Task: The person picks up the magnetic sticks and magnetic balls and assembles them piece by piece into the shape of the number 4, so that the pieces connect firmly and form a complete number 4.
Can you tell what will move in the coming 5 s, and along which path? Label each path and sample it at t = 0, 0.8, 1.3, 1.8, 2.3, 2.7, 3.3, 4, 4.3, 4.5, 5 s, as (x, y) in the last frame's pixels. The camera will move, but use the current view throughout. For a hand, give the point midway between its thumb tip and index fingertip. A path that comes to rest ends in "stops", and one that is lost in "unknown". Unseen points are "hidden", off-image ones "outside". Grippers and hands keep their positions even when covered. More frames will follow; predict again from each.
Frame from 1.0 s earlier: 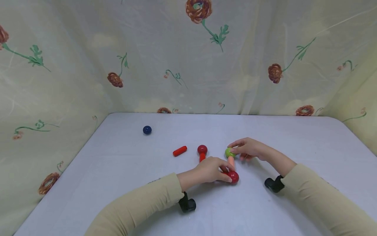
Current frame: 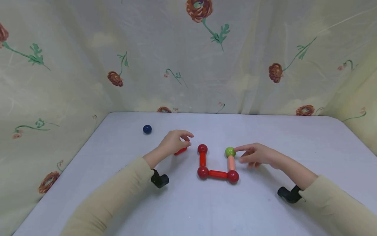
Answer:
red magnetic stick: (180, 151) (179, 151) (183, 153) (191, 161) (209, 177) (220, 188) (229, 192) (230, 190) stops
left hand: (196, 140) (185, 147) (189, 150) (197, 157) (214, 171) (225, 181) (232, 186) (233, 187) stops
right hand: (237, 154) (232, 167) stops

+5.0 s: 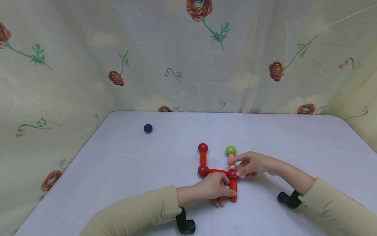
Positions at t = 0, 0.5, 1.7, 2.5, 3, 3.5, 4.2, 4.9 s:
dark blue magnetic ball: (148, 128) (148, 128) hidden (149, 131) (152, 131) (173, 137) (202, 164) (224, 198)
left hand: (235, 187) (234, 187) (165, 121) (158, 129) (160, 130) (181, 136) (209, 163) (230, 196)

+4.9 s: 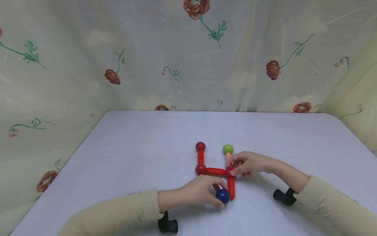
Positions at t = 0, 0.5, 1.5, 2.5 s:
dark blue magnetic ball: (222, 197) (234, 205) stops
left hand: (227, 194) (231, 199) (231, 192) (207, 167)

